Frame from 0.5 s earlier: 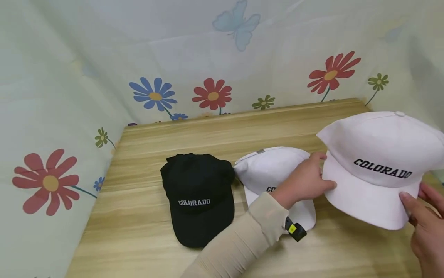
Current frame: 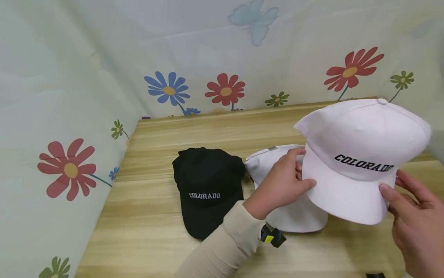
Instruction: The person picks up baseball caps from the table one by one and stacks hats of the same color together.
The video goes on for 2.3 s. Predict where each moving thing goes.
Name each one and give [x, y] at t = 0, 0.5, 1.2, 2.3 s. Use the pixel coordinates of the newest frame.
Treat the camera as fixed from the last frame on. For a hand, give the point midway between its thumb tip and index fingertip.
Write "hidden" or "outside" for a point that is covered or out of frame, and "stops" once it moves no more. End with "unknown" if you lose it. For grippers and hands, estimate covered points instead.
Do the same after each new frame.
white COLORADO baseball cap: [364, 157] [318, 159] [295, 167] [291, 185]
left hand: [310, 165] [276, 172] [261, 182] [264, 197]
right hand: [385, 174] [344, 171] [324, 176] [317, 193]

